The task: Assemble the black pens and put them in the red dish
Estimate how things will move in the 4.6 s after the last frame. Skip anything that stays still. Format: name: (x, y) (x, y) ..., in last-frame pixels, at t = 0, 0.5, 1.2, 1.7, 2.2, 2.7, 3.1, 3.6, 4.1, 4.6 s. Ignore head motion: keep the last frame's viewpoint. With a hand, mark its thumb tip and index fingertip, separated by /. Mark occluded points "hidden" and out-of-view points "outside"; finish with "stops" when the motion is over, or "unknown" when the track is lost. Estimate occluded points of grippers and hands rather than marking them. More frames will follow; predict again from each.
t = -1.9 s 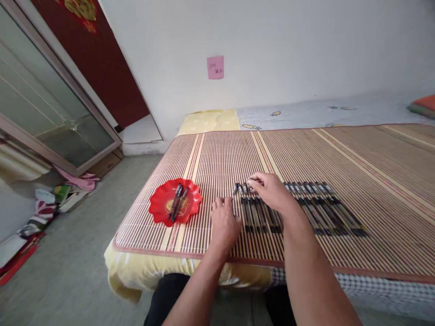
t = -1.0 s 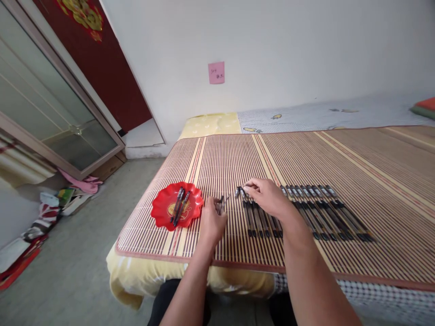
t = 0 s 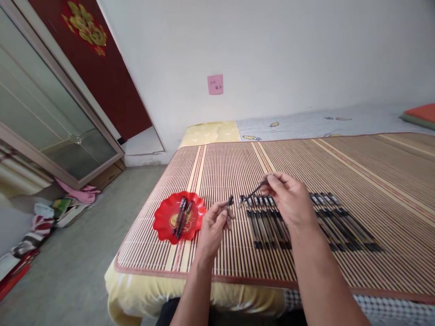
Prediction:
black pen barrel: (226, 207) (231, 209) (232, 210) (237, 218) (235, 219) (235, 218) (235, 216) (240, 221) stops
thin pen refill: (254, 191) (261, 185) (260, 188) (259, 194) hidden hidden hidden hidden hidden hidden
left hand: (229, 208)/(230, 204) (233, 212)/(236, 207) (233, 213)/(237, 206) (239, 219)/(243, 212) (236, 215)/(240, 210) (237, 214)/(238, 211) (238, 213)/(238, 204) (242, 217)/(243, 211) (244, 216)/(242, 209) (246, 217)/(243, 210)
right hand: (266, 174)/(264, 178) (281, 169)/(278, 172) (280, 172)/(276, 172) (268, 178)/(265, 178) (254, 188)/(244, 186) (236, 200)/(236, 205) (239, 195)/(234, 196) (245, 193)/(239, 195) (247, 187)/(243, 191) (248, 187)/(245, 192)

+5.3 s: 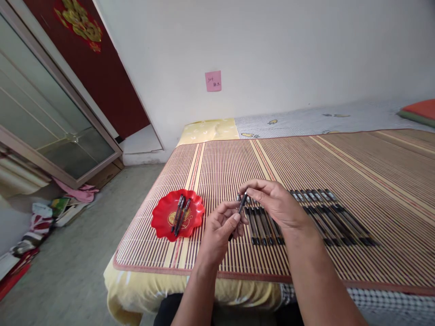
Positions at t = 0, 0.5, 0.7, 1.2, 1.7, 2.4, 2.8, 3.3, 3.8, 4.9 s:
black pen barrel: (238, 216) (238, 216) (240, 211) (237, 209) (213, 199) (219, 200) (222, 202) (228, 204) (227, 205) (181, 208)
clear and black pen cap: (239, 197) (239, 197) (239, 197) (239, 197) (239, 198) (230, 210) (241, 184) (245, 180) (234, 191) hidden
left hand: (241, 213)/(240, 206) (241, 213)/(241, 207) (243, 213)/(242, 206) (240, 213)/(243, 202) (215, 201)/(213, 199) (223, 204)/(219, 201) (225, 205)/(222, 201) (231, 209)/(228, 204) (230, 207)/(225, 204) (185, 213)/(183, 213)
right hand: (245, 190)/(240, 191) (244, 191)/(241, 192) (243, 191)/(245, 195) (242, 190)/(245, 193) (244, 196)/(235, 195) (235, 210)/(231, 211) (238, 187)/(237, 183) (247, 179)/(243, 175) (234, 192)/(232, 189) (232, 196)/(229, 193)

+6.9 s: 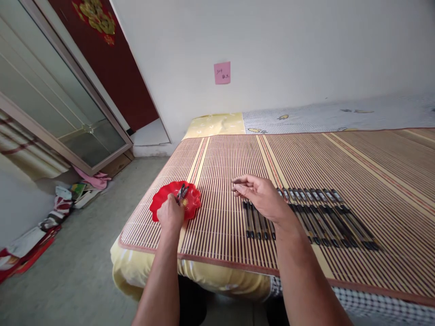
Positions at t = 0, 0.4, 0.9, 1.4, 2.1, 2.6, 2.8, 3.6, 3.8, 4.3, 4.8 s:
bunch of assembled black pens: (182, 194) (183, 195) (183, 195) (181, 197) (184, 196) (186, 195) (187, 195) (180, 205) stops
left hand: (179, 202)/(175, 201) (185, 205)/(178, 202) (180, 206)/(177, 205) (177, 210)/(176, 207) (185, 205)/(180, 202) (186, 206)/(181, 202) (184, 202)/(181, 204) (199, 195)/(197, 197) (231, 208)/(229, 206) (243, 211)/(237, 200) (243, 214)/(238, 200)
right hand: (234, 187)/(231, 185) (233, 187)/(230, 186) (233, 188)/(230, 185) (234, 188)/(230, 185) (232, 188)/(228, 186) (231, 189)/(229, 186) (231, 189)/(228, 187) (263, 170)/(259, 169) (263, 168)/(259, 168) (272, 166)/(267, 167) (277, 165)/(270, 167)

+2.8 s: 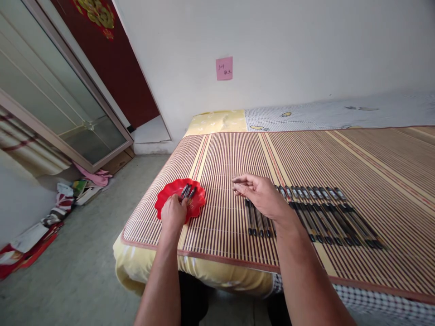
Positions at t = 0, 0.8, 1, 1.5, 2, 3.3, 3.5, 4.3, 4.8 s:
black pen barrel: (186, 195) (182, 201) stops
black pen barrel: (249, 218) (249, 218) (249, 218) (249, 218) (249, 218) (223, 203) (223, 202) (215, 199) (207, 193)
bunch of assembled black pens: (188, 192) (181, 202) stops
left hand: (185, 199)/(182, 201) (201, 192)/(199, 194) (233, 205)/(231, 204) (245, 209)/(239, 198) (245, 211)/(240, 198) (218, 210)/(220, 201) (218, 209)/(221, 204) (221, 203)/(221, 206) (232, 196)/(229, 200)
right hand: (234, 187)/(230, 184) (267, 167)/(262, 167) (267, 165)/(263, 165) (276, 163)/(271, 164) (281, 163)/(274, 164) (256, 172)/(254, 173) (256, 172)/(253, 174) (254, 173)/(252, 176) (233, 180)/(229, 181)

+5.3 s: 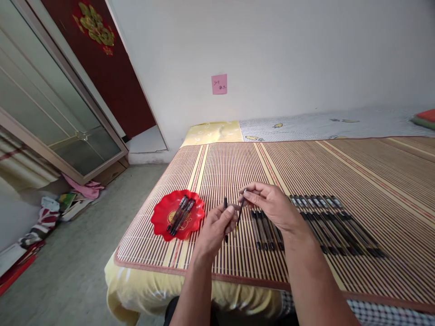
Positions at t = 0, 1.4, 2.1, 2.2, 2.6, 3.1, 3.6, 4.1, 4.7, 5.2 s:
black pen barrel: (226, 218) (233, 214) (231, 217) (232, 220) (233, 222) (234, 221) (234, 220) (235, 221) stops
thin pen refill: (239, 213) (254, 193) hidden hidden hidden hidden hidden hidden hidden hidden
left hand: (234, 205)/(240, 210) (240, 213)/(237, 214) (236, 208)/(236, 211) (237, 209)/(238, 212) (239, 211)/(239, 214) (239, 211)/(239, 213) (240, 210)/(240, 213) (241, 210)/(241, 213) (243, 211)/(243, 214) (245, 212)/(241, 214)
right hand: (241, 193)/(239, 193) (266, 176)/(262, 174) (244, 192)/(235, 191) (244, 194)/(235, 194) (241, 199)/(238, 199) (244, 194)/(238, 196) (244, 195)/(239, 197) (242, 197)/(238, 199) (241, 197)/(243, 202) (239, 197)/(242, 202)

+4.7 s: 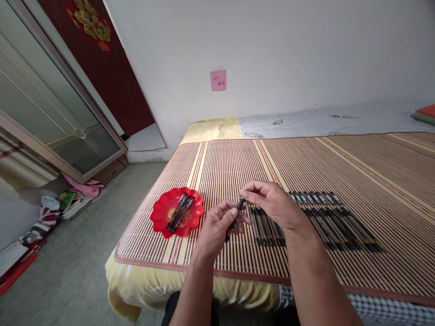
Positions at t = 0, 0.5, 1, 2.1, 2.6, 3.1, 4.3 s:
black pen barrel: (235, 218) (236, 218) (238, 217) (227, 210) (220, 207) (219, 207) (227, 202)
clear and black pen cap: hidden hidden hidden (244, 197) (239, 203) (233, 209) (246, 185)
left hand: (241, 208)/(241, 210) (242, 209)/(239, 210) (239, 206)/(246, 214) (231, 204)/(230, 211) (224, 201)/(222, 207) (223, 201)/(221, 208) (230, 204)/(225, 209)
right hand: (239, 194)/(241, 198) (237, 194)/(240, 199) (242, 189)/(242, 195) (247, 185)/(238, 184) (245, 201)/(239, 204) (241, 210)/(236, 212) (252, 182)/(245, 179)

